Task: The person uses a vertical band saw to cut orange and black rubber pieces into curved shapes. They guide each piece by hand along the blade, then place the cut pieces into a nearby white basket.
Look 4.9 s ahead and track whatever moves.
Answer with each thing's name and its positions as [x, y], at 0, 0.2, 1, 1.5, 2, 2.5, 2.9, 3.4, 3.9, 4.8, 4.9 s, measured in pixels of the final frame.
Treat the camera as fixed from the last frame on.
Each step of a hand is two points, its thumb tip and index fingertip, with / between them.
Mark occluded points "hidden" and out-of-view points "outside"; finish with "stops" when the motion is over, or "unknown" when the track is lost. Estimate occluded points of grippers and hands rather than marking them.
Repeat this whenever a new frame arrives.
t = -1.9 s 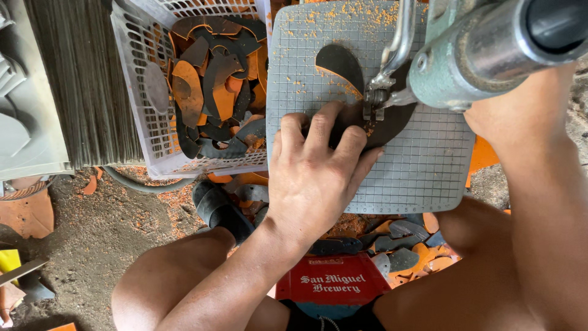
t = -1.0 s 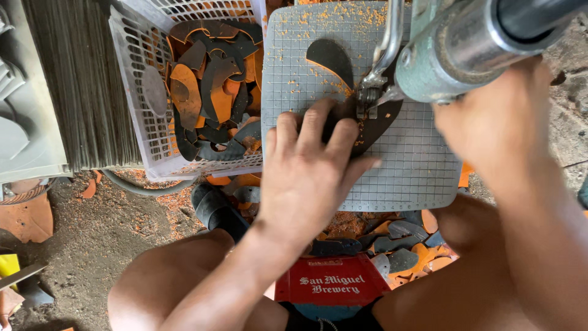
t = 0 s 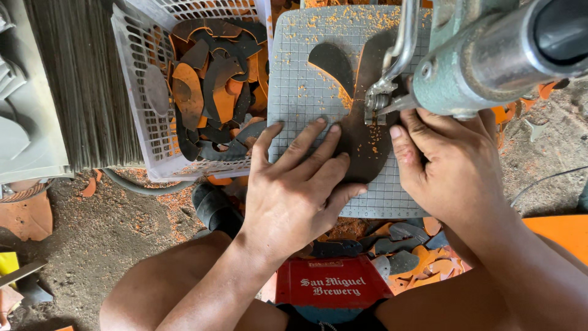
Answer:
large black and orange rubber piece: [367, 124] [367, 121] [365, 105] [362, 95] [361, 91] [357, 88] [356, 88] [352, 83] [350, 80] [341, 75] [340, 74]
small curved black rubber piece: [333, 63] [330, 64] [320, 65] [314, 66] hidden hidden hidden hidden hidden hidden hidden
left hand: [364, 189]/[340, 164] [369, 189]/[343, 164] [387, 178]/[356, 168] [377, 188]/[359, 148] [298, 115]/[318, 76] [333, 158]/[343, 118] [339, 161]/[342, 117] [352, 164]/[344, 117] [354, 162]/[344, 115] [360, 158]/[342, 108] [361, 158]/[343, 108]
right hand: [397, 132]/[404, 109] [396, 129]/[403, 108] [404, 121]/[397, 88] [391, 143]/[404, 119] [367, 178]/[391, 156] [379, 171]/[394, 144] [385, 167]/[397, 139] [388, 159]/[401, 131] [391, 154]/[403, 126] [407, 140]/[408, 121] [404, 135]/[403, 118]

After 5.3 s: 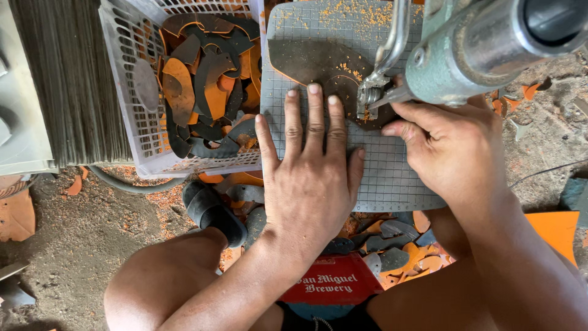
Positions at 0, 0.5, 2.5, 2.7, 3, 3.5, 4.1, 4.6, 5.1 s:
large black and orange rubber piece: [326, 66] [321, 63] [272, 17] [179, 48] [198, 65] stops
long black rubber piece with orange underside: hidden hidden hidden hidden hidden hidden [348, 230] [366, 154] [373, 136]
left hand: [357, 150]/[334, 102] [360, 148]/[330, 97] [265, 46]/outside [167, 65]/[92, 10] [148, 108]/[112, 87] [151, 125]/[114, 101] [223, 166]/[218, 147] [320, 186]/[313, 161] [346, 177]/[336, 140]
right hand: [406, 124]/[397, 105] [401, 115]/[393, 107] [442, 1]/outside unknown

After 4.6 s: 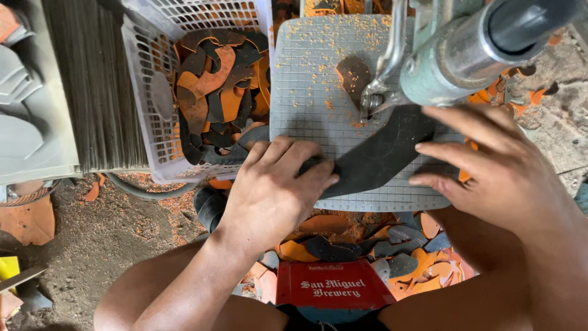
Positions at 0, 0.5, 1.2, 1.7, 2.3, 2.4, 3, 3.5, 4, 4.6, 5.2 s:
long black rubber piece with orange underside: [377, 158] [383, 141] [385, 135] [382, 132] [380, 127] [380, 127] [374, 124] [381, 128] [386, 129] [377, 128] [372, 119]
left hand: [334, 187]/[328, 164] [359, 179]/[349, 145] [358, 169]/[349, 138] [344, 155]/[342, 119] [334, 139]/[329, 105] [333, 135]/[327, 100] [330, 107]/[316, 70] [325, 114]/[319, 95] [359, 157]/[338, 110] [349, 132]/[342, 88] [345, 112]/[351, 66]
right hand: [422, 178]/[426, 152] [430, 148]/[425, 117] [419, 140]/[434, 115] [414, 149]/[424, 114] [397, 156]/[420, 118] [394, 154]/[419, 119] [373, 150]/[409, 133] [406, 173]/[413, 143] [415, 176]/[412, 150] [384, 183]/[396, 150] [363, 176]/[381, 146]

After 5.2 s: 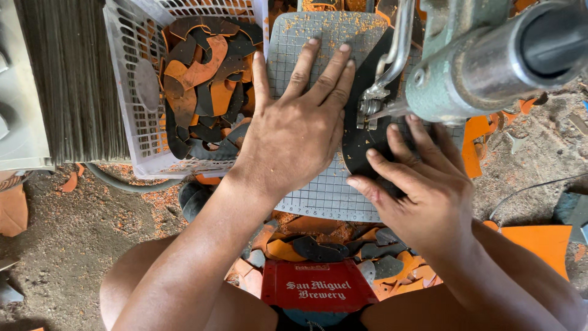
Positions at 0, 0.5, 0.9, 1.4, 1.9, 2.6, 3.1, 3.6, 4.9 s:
long black rubber piece with orange underside: [366, 124] [364, 114] [363, 109] [365, 105] [364, 97] [366, 83] [367, 76] [369, 74] [170, 39]
left hand: [337, 114]/[345, 65] [337, 103]/[344, 59] [357, 170]/[327, 133] [365, 166]/[330, 123] [358, 159]/[331, 107] [352, 150]/[335, 97] [349, 141]/[336, 86] [345, 132]/[339, 72] [175, 73]/[130, 50]
right hand: [353, 184]/[373, 153] [340, 175]/[366, 146] [357, 185]/[379, 138] [391, 164]/[390, 123] [390, 159]/[389, 118] [388, 149]/[389, 114] [387, 144]/[390, 109] [387, 137]/[387, 100] [482, 84]/[503, 59]

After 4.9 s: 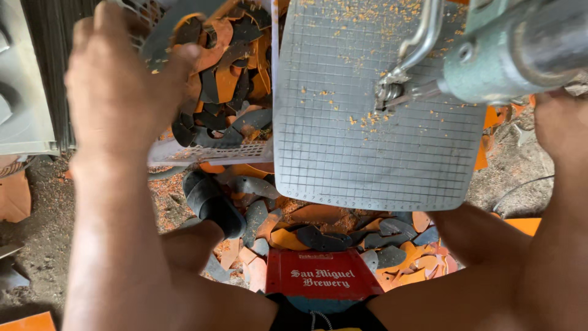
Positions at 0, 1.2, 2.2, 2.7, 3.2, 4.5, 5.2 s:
long black rubber piece with orange underside: [176, 20] [179, 71] stops
long black rubber piece with orange underside: hidden [355, 209] [385, 134] [381, 131] [381, 129] [376, 119] [378, 115]
left hand: [189, 52]/[143, 26] [261, 156]/[250, 144] [353, 171]/[349, 154] [348, 163]/[343, 154] [342, 152]/[336, 136] [331, 100]/[312, 70] [335, 84]/[313, 62]
right hand: [505, 69]/[528, 43] [410, 225]/[377, 202] [434, 142]/[424, 114] [433, 136]/[420, 111] [420, 145]/[418, 116] [379, 153]/[409, 126] [373, 154]/[406, 127]

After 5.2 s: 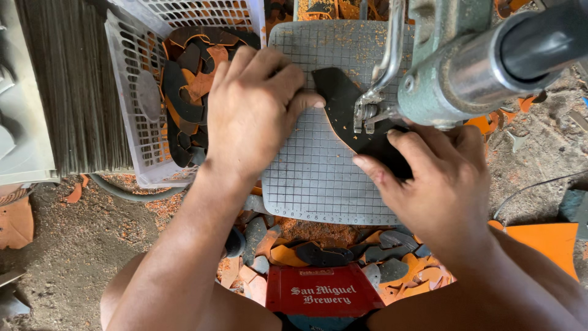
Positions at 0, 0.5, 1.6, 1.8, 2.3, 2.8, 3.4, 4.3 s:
long black rubber piece with orange underside: [366, 131] [372, 136] [369, 131] [368, 129] [365, 121] [362, 115] [358, 113] [360, 98]
left hand: [321, 102]/[299, 83] [360, 185]/[334, 132] [346, 144]/[338, 96] [342, 139]/[339, 91] [342, 126]/[346, 79] [344, 115]/[350, 69] [360, 174]/[327, 135] [351, 157]/[331, 118]
right hand: [364, 170]/[395, 142] [428, 177]/[415, 164] [358, 193]/[375, 160] [354, 189]/[370, 158] [344, 180]/[364, 151] [333, 170]/[360, 141] [390, 164]/[395, 120] [383, 159]/[386, 125]

